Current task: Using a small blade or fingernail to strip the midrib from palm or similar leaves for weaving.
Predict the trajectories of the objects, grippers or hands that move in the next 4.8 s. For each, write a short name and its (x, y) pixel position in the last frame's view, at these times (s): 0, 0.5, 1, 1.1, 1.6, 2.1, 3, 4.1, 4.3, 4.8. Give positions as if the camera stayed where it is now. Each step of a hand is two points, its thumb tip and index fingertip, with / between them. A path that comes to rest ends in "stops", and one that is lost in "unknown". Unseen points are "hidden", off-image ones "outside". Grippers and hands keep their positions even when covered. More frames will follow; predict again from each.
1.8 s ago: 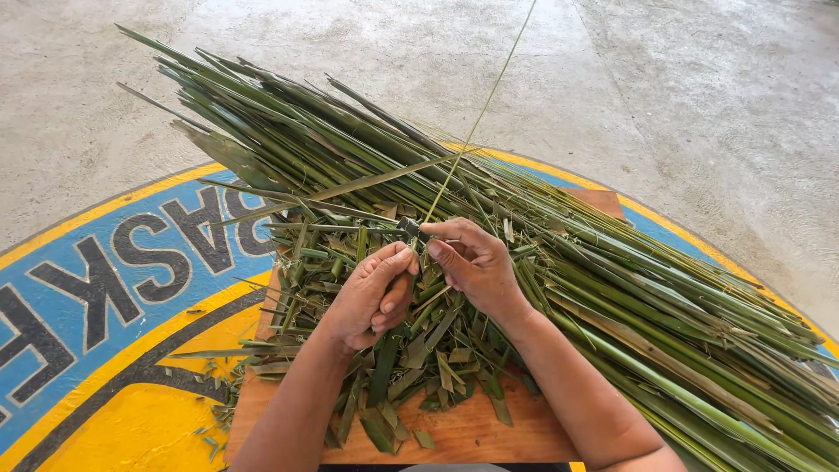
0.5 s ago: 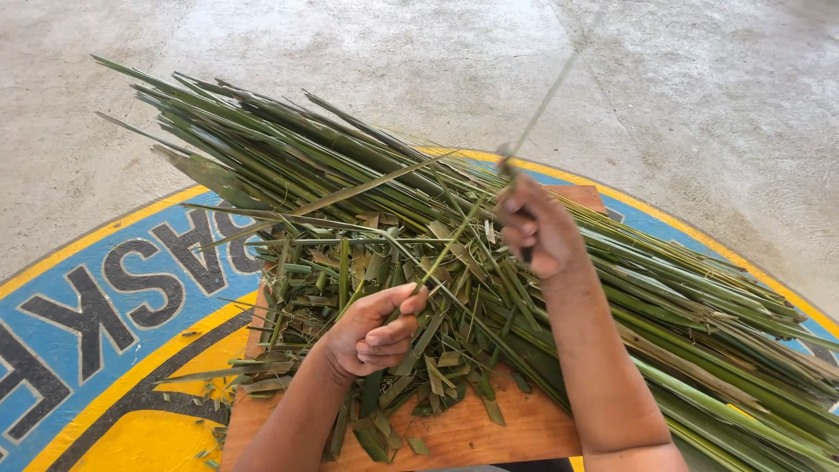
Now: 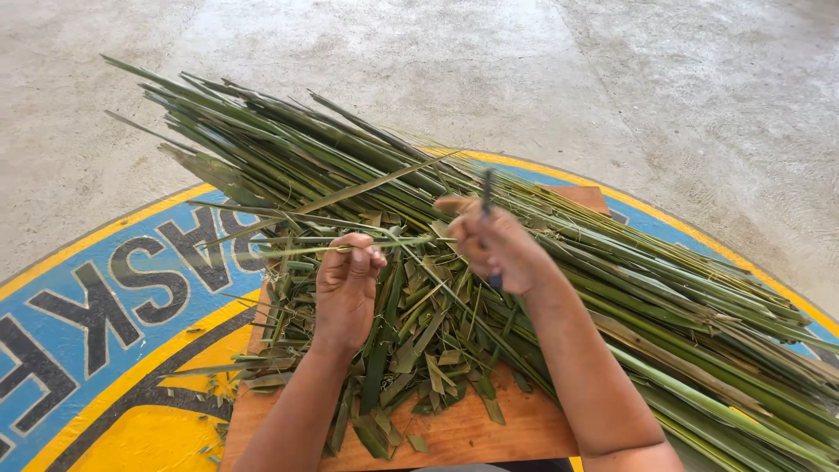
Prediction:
small dark blade: (489, 223) (497, 212) (490, 208) (467, 231) (410, 236) (444, 214) (406, 233) (431, 228) (439, 204) (458, 196)
thin palm midrib: (393, 244) (406, 262) (409, 254) (403, 239) (399, 253) (410, 285) (395, 284) (412, 292) (425, 300) (458, 317)
left hand: (359, 255)/(369, 249) (437, 302)/(447, 272) (386, 278)/(394, 268) (390, 272)/(400, 260) (389, 278)/(400, 251) (395, 327)/(403, 299) (378, 310)/(398, 281) (394, 340)/(413, 310) (405, 349)/(424, 319) (438, 368)/(448, 337)
right hand: (479, 207)/(454, 197) (467, 204)/(459, 208) (467, 197)/(455, 199) (461, 199)/(453, 188) (417, 241)/(443, 175) (445, 215)/(438, 183) (421, 252)/(405, 229) (447, 234)/(438, 185) (453, 222)/(440, 195) (461, 204)/(444, 191)

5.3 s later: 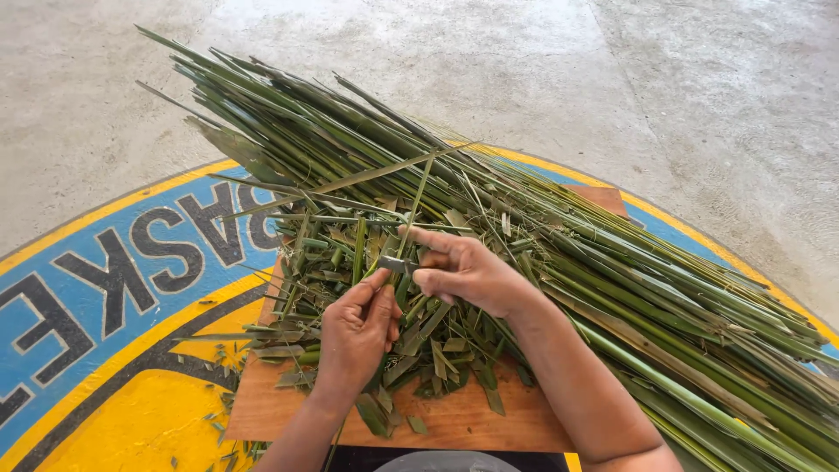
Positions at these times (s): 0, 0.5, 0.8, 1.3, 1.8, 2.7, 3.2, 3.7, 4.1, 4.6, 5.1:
small dark blade: (400, 266) (464, 224) (492, 218) (389, 280) (469, 234) (465, 202) (419, 250) (446, 216) (450, 206) (432, 222) (446, 213)
thin palm midrib: (397, 260) (417, 282) (428, 286) (395, 267) (402, 268) (424, 284) (407, 278) (418, 285) (435, 291) (381, 270) (400, 277)
left hand: (393, 296)/(395, 269) (401, 325)/(404, 291) (403, 335)/(406, 301) (389, 302)/(397, 282) (390, 309)/(396, 280) (399, 332)/(412, 305) (393, 318)/(407, 296) (397, 336)/(413, 313) (422, 351)/(428, 319) (364, 320)/(365, 284) (374, 340)/(379, 295)
right hand: (421, 274)/(412, 220) (465, 217)/(452, 199) (484, 199)/(481, 171) (402, 288)/(387, 242) (456, 225)/(448, 184) (472, 214)/(457, 193) (434, 259)/(442, 185) (456, 229)/(447, 191) (464, 214)/(449, 196) (442, 232)/(450, 180) (450, 225)/(440, 199)

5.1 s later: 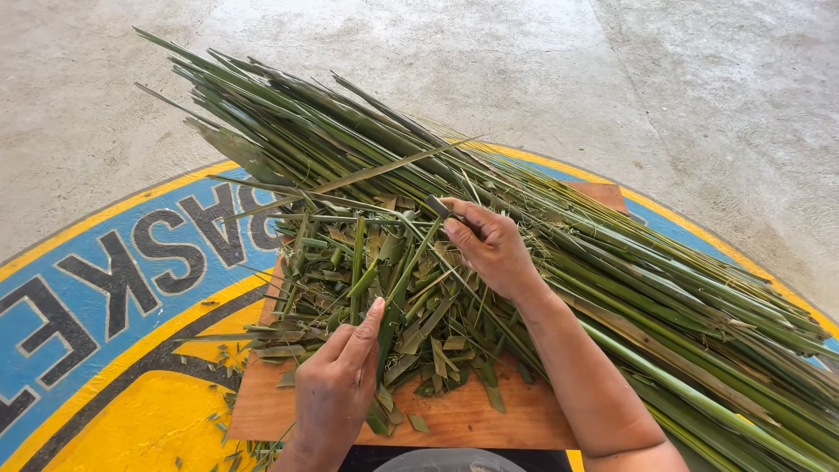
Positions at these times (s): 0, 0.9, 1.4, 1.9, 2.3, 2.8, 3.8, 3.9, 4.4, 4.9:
small dark blade: (446, 214) (440, 249) (663, 180) (755, 217) (738, 254) (700, 222) (556, 321) (607, 289) (471, 239) (379, 262)
thin palm midrib: (400, 278) (368, 299) (493, 199) (644, 150) (613, 212) hidden hidden hidden hidden hidden
long tan-green leaf strip: (361, 177) (361, 177) (361, 177) (361, 177) (361, 177) (404, 154) (409, 254) (414, 270) (424, 289) (401, 304)
pile of leaf scraps: (391, 308) (391, 308) (391, 308) (391, 308) (391, 308) (391, 308) (393, 304) (392, 305) (392, 305) (372, 309)
left hand: (375, 341)/(379, 296) (340, 322)/(354, 297) (283, 236)/(290, 230) (225, 264)/(219, 271) (304, 243)/(298, 236) (388, 167)/(379, 138) (458, 284)/(479, 274) (466, 305)/(489, 293) (444, 388)/(437, 304) (410, 378)/(376, 306)
right hand: (449, 226)/(440, 199) (448, 251)/(419, 209) (664, 184)/(653, 179) (751, 219)/(743, 219) (728, 261)/(723, 255) (705, 232)/(697, 224) (568, 328)/(566, 316) (595, 299)/(597, 291) (462, 242)/(491, 206) (389, 257)/(384, 231)

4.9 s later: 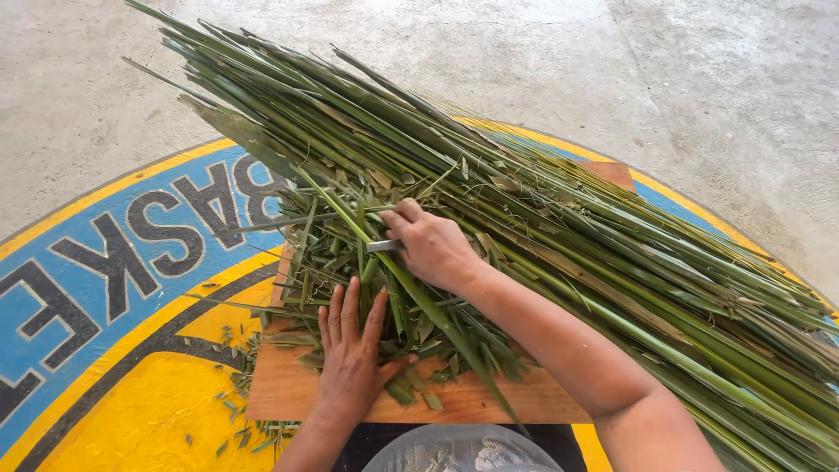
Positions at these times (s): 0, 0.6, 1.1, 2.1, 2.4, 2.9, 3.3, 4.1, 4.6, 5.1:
small dark blade: (384, 245) (478, 225) (514, 240) (442, 155) (457, 167) (470, 180) (483, 199) (449, 193) (468, 190) (463, 193)
long tan-green leaf strip: (409, 286) (428, 287) stops
broad green palm leaf: hidden hidden (494, 212) (407, 145) (390, 163) (441, 196) (447, 188) (421, 188) (437, 188) (422, 197)
pile of leaf scraps: (380, 291) (390, 289) (405, 288) stops
left hand: (417, 360)/(383, 289) (420, 349)/(385, 279) (420, 367)/(377, 289) (404, 225)/(399, 199) (380, 274)/(390, 243) (389, 346)/(399, 320) (409, 300)/(404, 280) (422, 188)/(413, 185) (429, 197)/(437, 174) (430, 204)/(436, 178)
right hand: (394, 240)/(389, 213) (492, 227)/(500, 220) (529, 239)/(532, 230) (424, 130)/(418, 141) (430, 141)/(425, 144) (431, 197)/(438, 168) (440, 210)/(439, 178) (465, 194)/(475, 158) (484, 204)/(470, 156) (481, 210)/(463, 167)

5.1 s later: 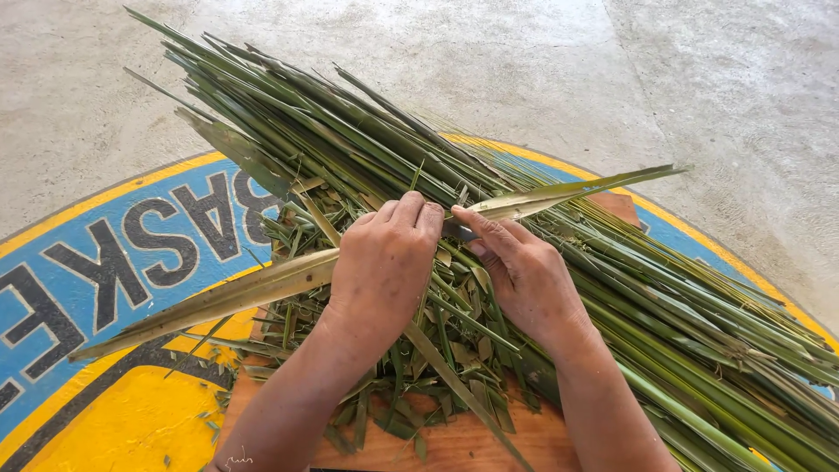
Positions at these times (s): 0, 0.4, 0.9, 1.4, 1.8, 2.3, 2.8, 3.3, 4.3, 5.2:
small dark blade: (458, 231) (458, 226) (459, 216) (561, 176) (606, 162) (507, 190) (491, 242) (488, 269) (627, 254) (666, 226)
broad green palm leaf: (413, 233) (411, 235) (406, 255) (418, 263) (225, 249) (262, 82) (81, 145) (40, 215) (465, 198) (229, 135)
thin palm midrib: hidden hidden hidden hidden hidden hidden hidden hidden (649, 210) (608, 184)
left hand: (421, 242)/(429, 213) (421, 242)/(427, 218) (425, 253)/(420, 250) (319, 315)/(326, 292) (63, 294)/(62, 288) (235, 167)/(228, 158) (24, 175)/(50, 186) (216, 183)/(239, 129) (534, 230)/(563, 170) (202, 99)/(211, 93)
right hand: (477, 249)/(459, 205) (478, 245)/(458, 203) (484, 237)/(467, 201) (564, 191)/(564, 168) (607, 178)/(612, 159) (510, 207)/(504, 176) (448, 258)/(434, 246) (441, 274)/(430, 251) (595, 221)/(591, 214) (689, 186)/(679, 188)

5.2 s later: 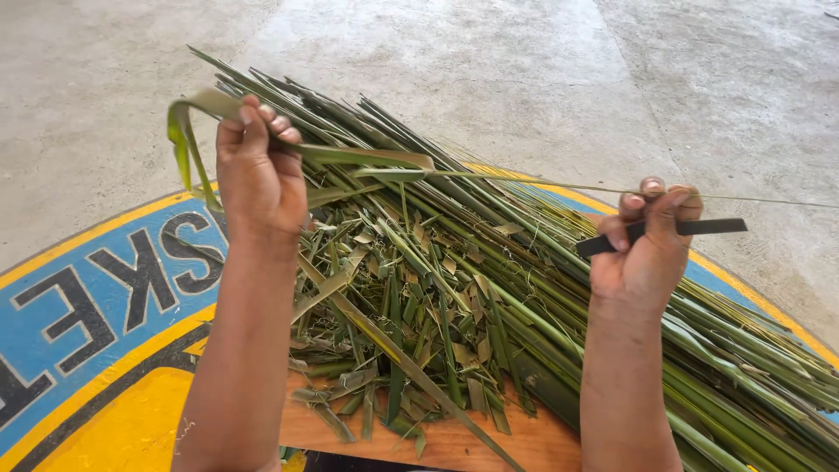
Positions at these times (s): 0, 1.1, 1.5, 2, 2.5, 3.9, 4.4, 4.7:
small dark blade: (662, 232) (699, 235) (537, 236) (597, 252) (494, 255) (516, 228) (501, 204) (488, 213)
broad green palm leaf: (269, 138) (325, 197) (374, 224) (279, 237) (289, 260) stops
thin palm midrib: (603, 189) (583, 192) (625, 186) (681, 187) (420, 153) (457, 259) (484, 205) (518, 146)
left hand: (247, 108)/(255, 104) (358, 183)/(374, 176) (446, 219)/(448, 219) (327, 187)/(342, 192) (387, 224)/(410, 204) (428, 298)/(435, 296) (471, 222)/(472, 231) (476, 211)/(478, 223)
right hand: (682, 195)/(674, 197) (724, 199)/(713, 207) (539, 205)/(520, 194) (579, 218)/(550, 227) (454, 259)/(443, 252) (480, 225)/(474, 225) (509, 212)/(503, 184) (498, 235)/(484, 203)

